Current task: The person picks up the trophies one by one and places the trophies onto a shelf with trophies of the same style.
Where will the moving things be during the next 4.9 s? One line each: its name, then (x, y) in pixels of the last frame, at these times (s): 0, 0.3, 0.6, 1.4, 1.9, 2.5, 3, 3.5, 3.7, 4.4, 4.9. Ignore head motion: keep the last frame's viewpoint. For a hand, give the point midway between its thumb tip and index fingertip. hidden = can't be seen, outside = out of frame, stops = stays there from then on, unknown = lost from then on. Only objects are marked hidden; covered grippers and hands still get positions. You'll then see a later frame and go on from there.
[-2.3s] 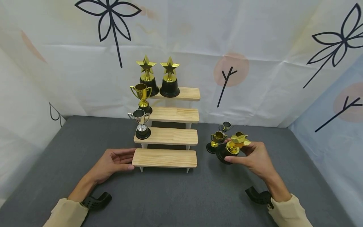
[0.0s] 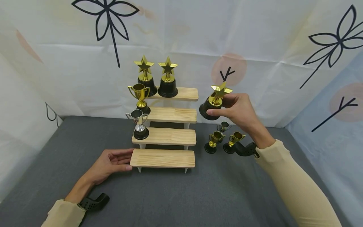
gold star trophy with black base: (214, 102) (211, 98) (207, 92) (195, 86) (193, 85) (191, 85) (191, 84) (190, 82) stops
right hand: (209, 108) (206, 104) (201, 99) (188, 93) (187, 91) (185, 91) (185, 89) (186, 85) stops

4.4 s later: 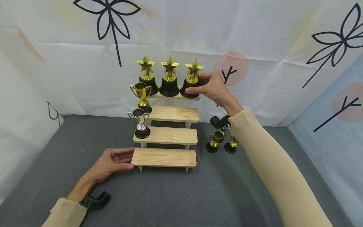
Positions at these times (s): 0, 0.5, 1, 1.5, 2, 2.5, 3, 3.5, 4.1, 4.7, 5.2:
right hand: (186, 84) (186, 84) (187, 84) (189, 83) (197, 82) (206, 90) (210, 102) (211, 114) (212, 128) (214, 135) (220, 135)

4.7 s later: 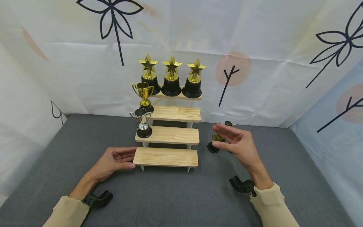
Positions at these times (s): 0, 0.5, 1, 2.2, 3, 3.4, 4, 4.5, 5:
right hand: (216, 135) (222, 135) (235, 130) (243, 131) (238, 135) (236, 138) stops

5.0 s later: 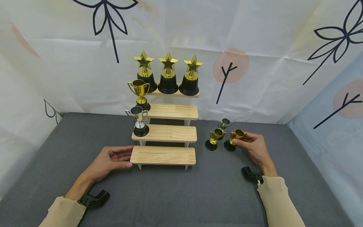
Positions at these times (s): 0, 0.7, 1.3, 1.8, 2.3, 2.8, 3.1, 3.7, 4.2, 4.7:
small gold cup trophy: (234, 139) (234, 139) (233, 140) (234, 139) (233, 139) (233, 139) (233, 139) (234, 139) (239, 135) (242, 132)

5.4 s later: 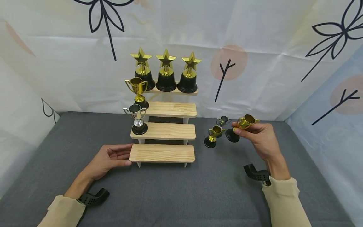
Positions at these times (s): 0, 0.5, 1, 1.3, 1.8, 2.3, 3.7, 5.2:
small gold cup trophy: (240, 128) (235, 126) (227, 115) (222, 109) (208, 98) (190, 94) (165, 99) (165, 97)
right hand: (235, 127) (229, 126) (220, 115) (215, 108) (201, 98) (184, 94) (159, 99) (160, 98)

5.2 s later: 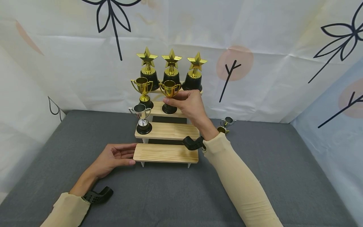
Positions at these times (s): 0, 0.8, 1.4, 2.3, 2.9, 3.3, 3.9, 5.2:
right hand: (164, 98) (166, 98) (177, 99) (204, 107) (219, 117) (222, 124) (220, 130) (216, 136)

